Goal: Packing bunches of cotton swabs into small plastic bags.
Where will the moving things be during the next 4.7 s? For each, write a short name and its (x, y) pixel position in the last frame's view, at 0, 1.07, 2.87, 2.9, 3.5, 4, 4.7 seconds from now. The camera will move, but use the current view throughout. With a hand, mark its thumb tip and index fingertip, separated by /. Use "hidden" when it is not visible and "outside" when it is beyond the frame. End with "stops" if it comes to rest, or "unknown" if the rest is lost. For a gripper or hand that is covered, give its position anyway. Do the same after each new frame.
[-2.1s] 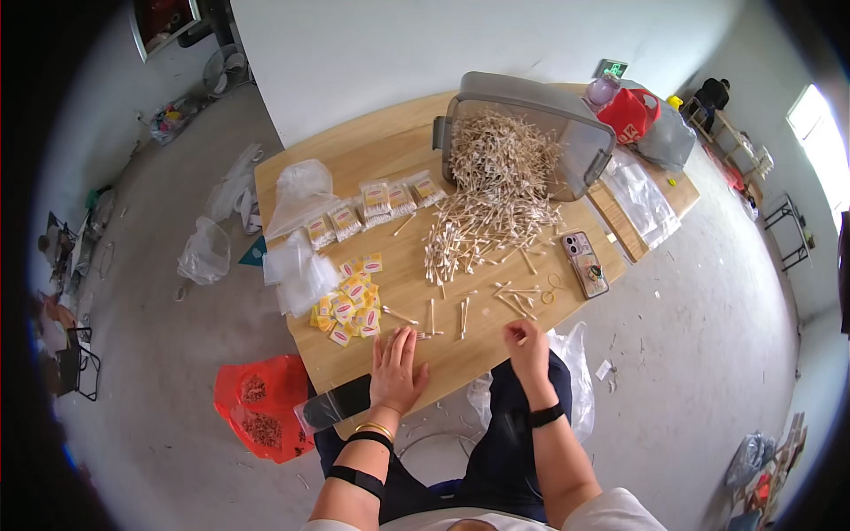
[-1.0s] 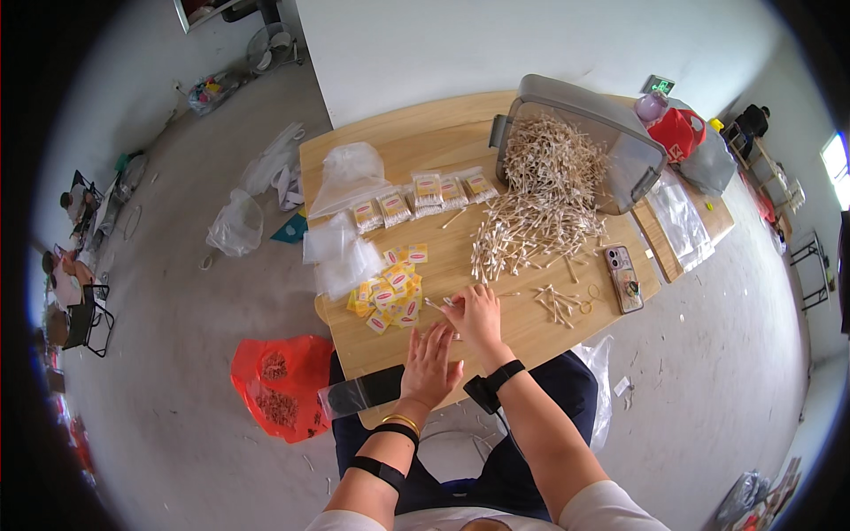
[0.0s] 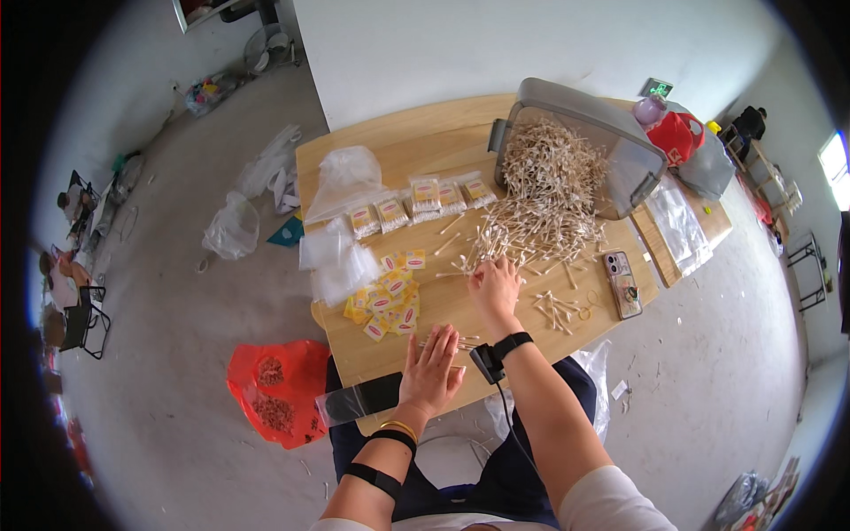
bunch of cotton swabs: (462, 342) (457, 344) (457, 352) (456, 353) (456, 348) (464, 341) (441, 344)
right hand: (473, 277)/(481, 274) (458, 312)/(460, 310) (460, 328)/(460, 325) (458, 328)/(458, 325) (467, 324)/(467, 319) (487, 339)/(484, 330) (458, 326)/(454, 312)

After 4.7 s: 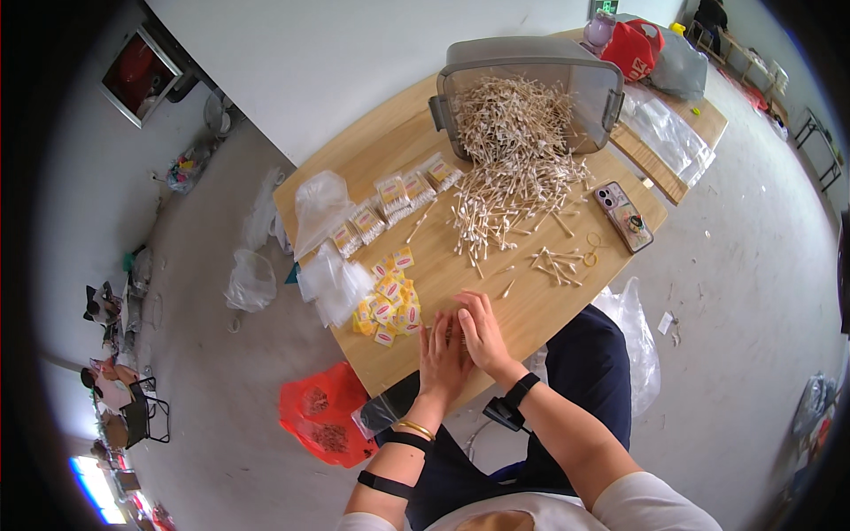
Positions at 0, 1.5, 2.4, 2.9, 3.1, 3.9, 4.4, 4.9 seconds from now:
left hand: (475, 351)/(455, 314) (482, 353)/(452, 316) (461, 353)/(422, 324) (482, 357)/(455, 319) (482, 358)/(455, 321) (485, 359)/(455, 322) (459, 368)/(421, 334) (465, 364)/(428, 333)
right hand: (463, 310)/(458, 297) (507, 313)/(496, 302) (481, 314)/(474, 298) (498, 320)/(492, 305) (506, 325)/(498, 312) (482, 355)/(478, 320) (464, 372)/(464, 324) (464, 348)/(458, 325)

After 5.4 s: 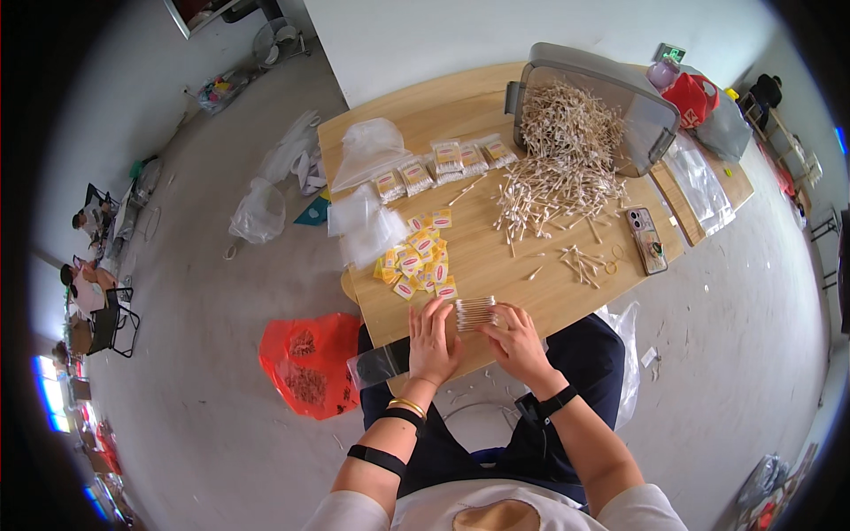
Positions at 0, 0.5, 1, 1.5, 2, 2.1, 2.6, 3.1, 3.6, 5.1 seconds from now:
bunch of cotton swabs: (475, 313) (476, 313) (471, 317) (472, 311) (472, 319) (472, 318) (466, 320) hidden hidden (409, 351)
yellow paper label: (446, 288) (446, 288) (446, 288) (446, 288) (446, 288) (446, 288) (444, 292) (425, 289) (450, 312) (406, 349)
left hand: (456, 339)/(449, 305) (456, 339)/(450, 310) (466, 335)/(458, 302) (479, 317)/(468, 291) (482, 340)/(467, 296) (483, 335)/(468, 293) (438, 301)/(435, 285) (428, 287)/(421, 282) (448, 309)/(439, 307) (390, 354)/(375, 358)
right hand: (493, 341)/(481, 328) (489, 339)/(476, 321) (468, 335)/(484, 292) (467, 335)/(483, 293) (464, 335)/(478, 293) stops

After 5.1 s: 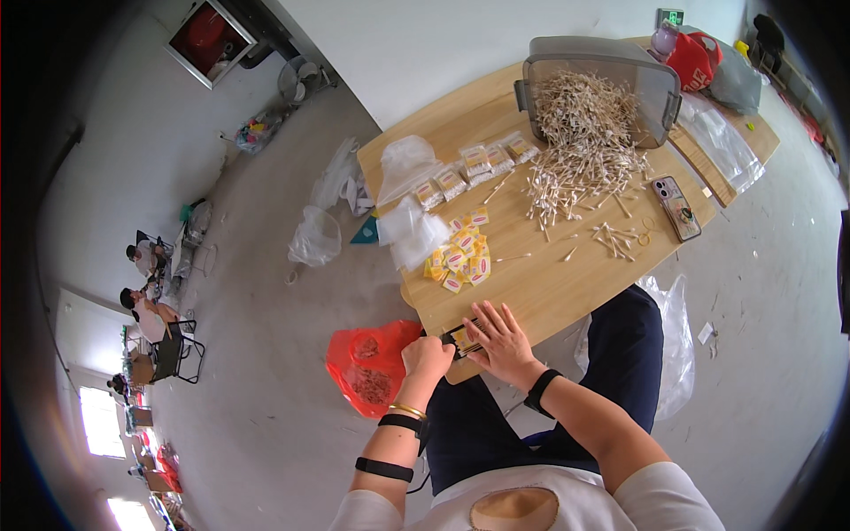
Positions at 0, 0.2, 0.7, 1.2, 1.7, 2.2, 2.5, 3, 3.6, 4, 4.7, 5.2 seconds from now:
bunch of cotton swabs: (465, 341) (457, 342) (451, 345) (446, 347) (443, 351) (436, 350) stops
yellow paper label: (461, 340) (455, 341) (450, 344) (446, 347) (442, 351) (435, 350) stops
left hand: (448, 347)/(434, 352) (449, 347)/(442, 354) (415, 343)/(406, 344) (425, 337)/(436, 351) (417, 335)/(408, 329) (511, 327)/(498, 302) stops

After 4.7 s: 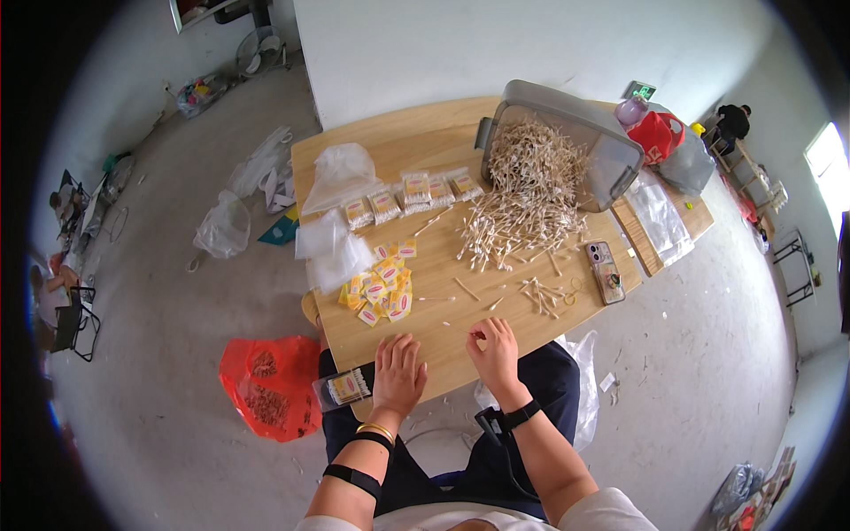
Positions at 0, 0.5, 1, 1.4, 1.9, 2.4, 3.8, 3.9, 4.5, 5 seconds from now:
single cotton swab: (436, 299) (436, 299) (436, 330) hidden hidden hidden hidden hidden hidden hidden
right hand: (473, 339)/(476, 335) (457, 310)/(458, 301) (460, 310)/(461, 305) (469, 301)/(473, 298) (480, 330)/(482, 329) (497, 311)/(504, 293) (500, 315)/(504, 312) (499, 313)/(503, 311) (501, 316)/(504, 313) (453, 320)/(453, 314)

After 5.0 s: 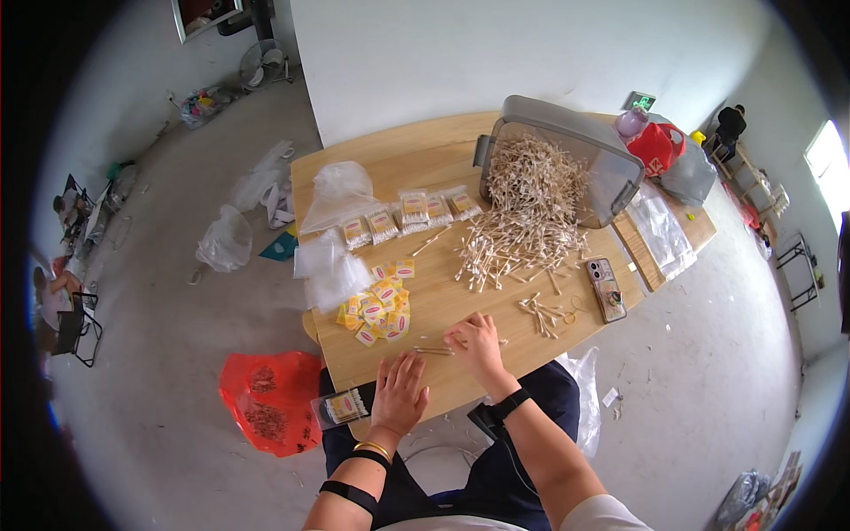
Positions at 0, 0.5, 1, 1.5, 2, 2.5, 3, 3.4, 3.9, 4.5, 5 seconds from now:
right hand: (449, 340)/(449, 334) (475, 337)/(477, 331) (438, 260)/(436, 246) (439, 285)/(439, 284) (456, 325)/(457, 323) (460, 320)/(459, 310) (470, 282)/(472, 273) (481, 319)/(486, 311) (458, 321)/(462, 314) (453, 321)/(455, 312) (466, 305)/(467, 301)

